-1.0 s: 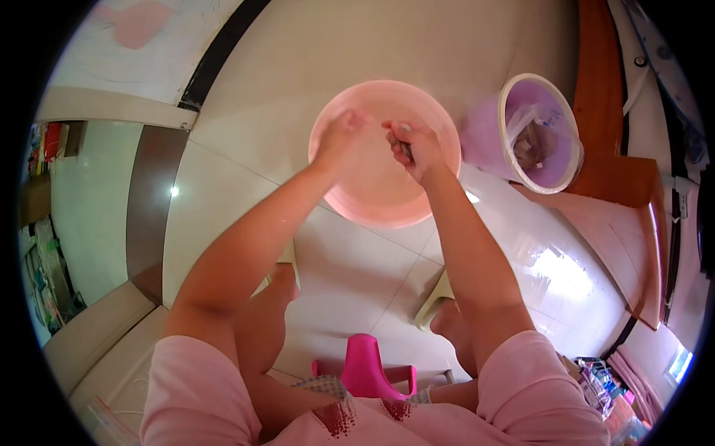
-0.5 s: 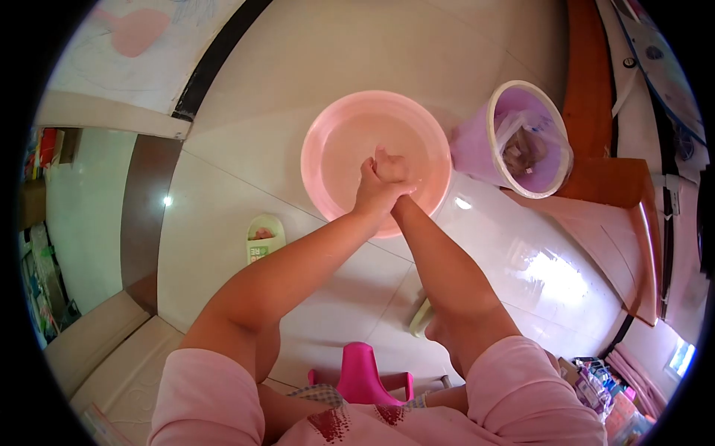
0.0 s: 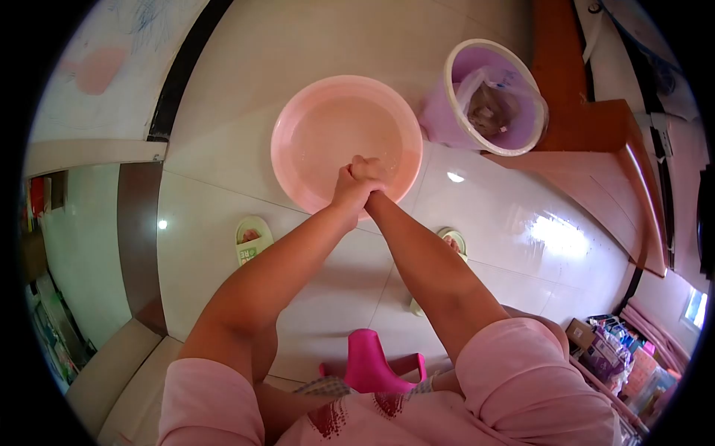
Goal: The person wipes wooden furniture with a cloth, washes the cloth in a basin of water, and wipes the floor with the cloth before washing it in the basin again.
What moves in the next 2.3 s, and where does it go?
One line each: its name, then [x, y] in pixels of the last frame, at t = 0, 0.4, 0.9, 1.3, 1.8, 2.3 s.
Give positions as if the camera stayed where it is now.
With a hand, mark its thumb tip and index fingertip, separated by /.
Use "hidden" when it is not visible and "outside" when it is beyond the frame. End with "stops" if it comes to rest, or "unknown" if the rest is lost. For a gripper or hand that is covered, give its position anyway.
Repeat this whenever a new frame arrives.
small grey-white cloth: [374, 175] [381, 190] [404, 212] [415, 171] [426, 194] [458, 224]
left hand: [386, 186]/[362, 168] [373, 166]/[371, 172] [382, 216]/[380, 189] [409, 204]/[416, 181] [417, 214]/[420, 204] [450, 242]/[453, 236]
right hand: [342, 154]/[347, 169] [374, 166]/[369, 173] [416, 207]/[413, 206] [420, 163]/[425, 157] [431, 189]/[430, 184] [461, 223]/[461, 219]

